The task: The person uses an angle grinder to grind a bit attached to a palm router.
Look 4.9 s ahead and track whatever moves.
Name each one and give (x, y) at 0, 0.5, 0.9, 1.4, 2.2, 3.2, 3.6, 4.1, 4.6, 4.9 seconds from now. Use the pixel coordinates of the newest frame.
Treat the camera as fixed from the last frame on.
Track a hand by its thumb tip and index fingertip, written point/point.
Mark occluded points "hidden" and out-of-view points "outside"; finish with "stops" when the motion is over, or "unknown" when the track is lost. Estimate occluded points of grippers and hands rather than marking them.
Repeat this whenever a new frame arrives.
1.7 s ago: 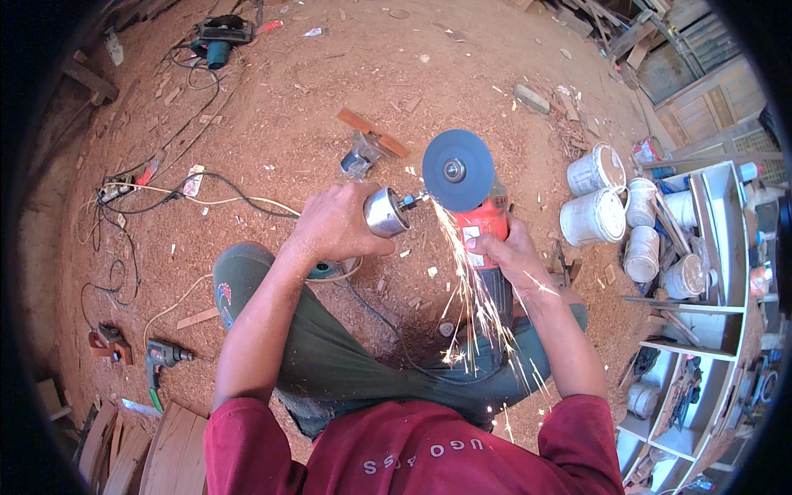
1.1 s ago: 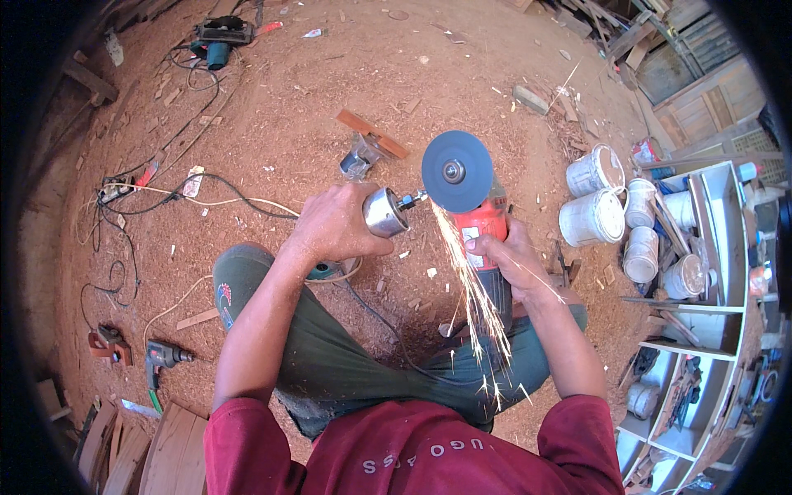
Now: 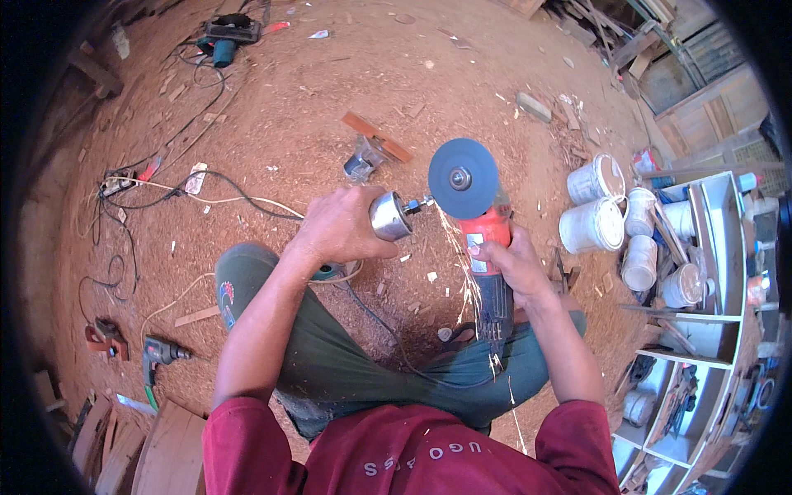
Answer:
red and black angle grinder: (486, 234) (487, 233) (486, 233) (500, 223) (503, 215) (509, 221) (498, 236) (491, 240) stops
silver and teal palm router: (382, 219) (383, 219) (382, 219) (366, 217) (327, 257) (357, 202) (370, 210) (377, 215) stops
left hand: (386, 250)/(379, 210) (388, 250)/(380, 210) (388, 252)/(378, 211) (379, 249)/(374, 206) (315, 313)/(365, 242) (375, 231)/(366, 184) (385, 237)/(376, 181) (387, 243)/(380, 194) (387, 239)/(378, 188) (386, 238)/(379, 186)
right hand: (472, 250)/(471, 228) (473, 250)/(474, 228) (472, 249)/(473, 230) (490, 235)/(487, 223) (495, 226)/(489, 218) (497, 230)/(492, 219) (485, 247)/(483, 224) (474, 256)/(474, 230) stops

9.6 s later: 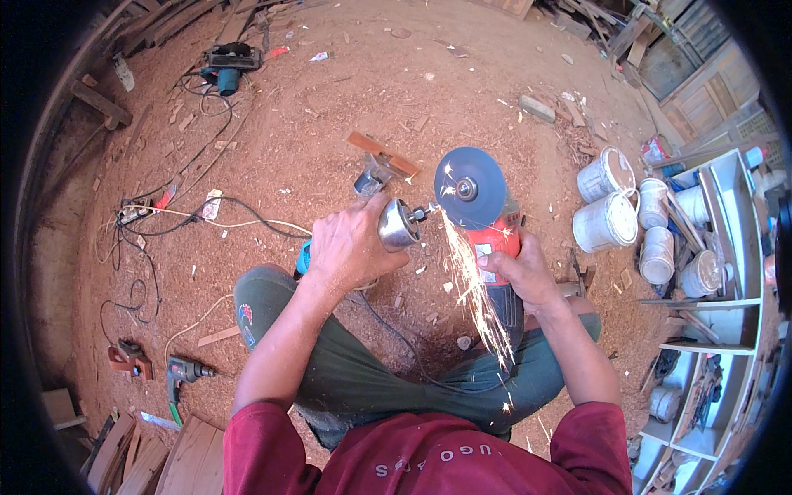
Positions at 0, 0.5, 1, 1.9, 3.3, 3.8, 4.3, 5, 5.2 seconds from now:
silver and teal palm router: (389, 228) (388, 228) (388, 228) (385, 227) (381, 244) (383, 241) stops
left hand: (396, 253)/(383, 201) (395, 253)/(384, 201) (396, 253)/(383, 202) (395, 255)/(381, 201) (392, 275)/(391, 242) stops

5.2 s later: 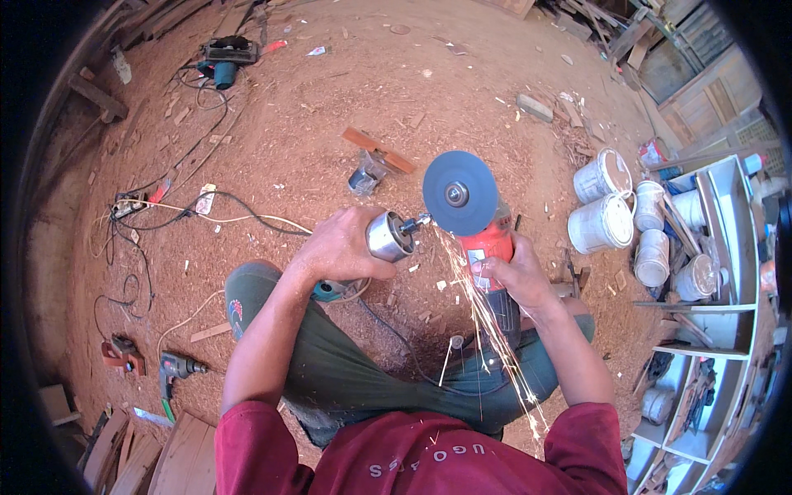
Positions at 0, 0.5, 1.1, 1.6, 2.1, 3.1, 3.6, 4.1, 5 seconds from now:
red and black angle grinder: (488, 249) (487, 248) (488, 247) (488, 248) (487, 247) (508, 227) (523, 220) (533, 219) (536, 220)
silver and teal palm router: (380, 239) (380, 239) (380, 238) (380, 238) (380, 238) (362, 220) (359, 206) (372, 222) (350, 216)
right hand: (473, 266)/(474, 240) (474, 265)/(473, 238) (473, 266)/(473, 240) (474, 265)/(473, 239) (473, 265)/(472, 237) (502, 241)/(492, 226) (523, 222)/(505, 213) (536, 223)/(516, 213) (539, 219)/(516, 211)

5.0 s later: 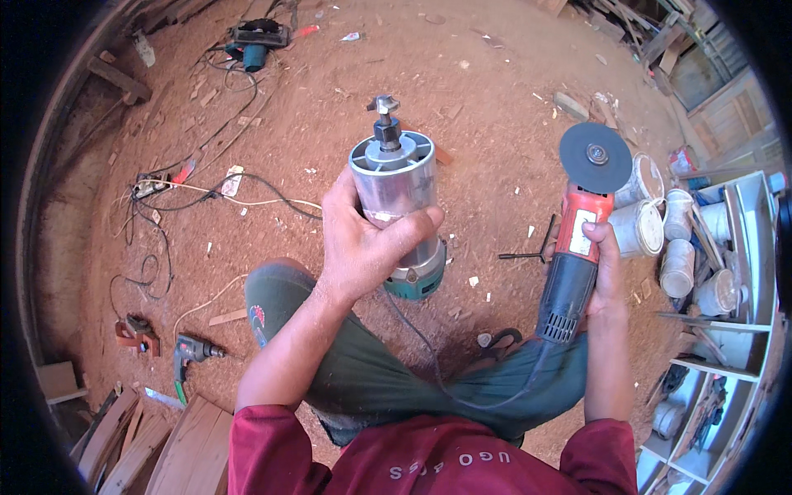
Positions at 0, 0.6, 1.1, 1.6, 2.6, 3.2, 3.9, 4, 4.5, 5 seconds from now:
red and black angle grinder: (583, 223) (582, 223) (580, 224) (581, 224) (580, 225) (579, 225) (567, 240) (561, 243) (540, 245) (538, 245)
silver and teal palm router: (401, 205) (396, 203) (395, 204) (397, 206) (403, 208) (402, 207) (424, 211) stops
left hand: (433, 216)/(413, 169) (431, 207)/(403, 169) (430, 208)/(403, 167) (430, 217)/(405, 172) (436, 223)/(412, 170) (431, 217)/(406, 173) (425, 233)/(434, 173) (424, 232)/(433, 171) (418, 232)/(427, 169) (417, 235)/(428, 171)
right hand: (587, 223)/(562, 213) (587, 224)/(562, 216) (586, 226)/(562, 217) (585, 226)/(563, 216) (584, 227)/(562, 215) (582, 226)/(560, 220) (561, 252)/(550, 234) (552, 257)/(542, 236) (525, 262)/(523, 240) (522, 261)/(521, 240)

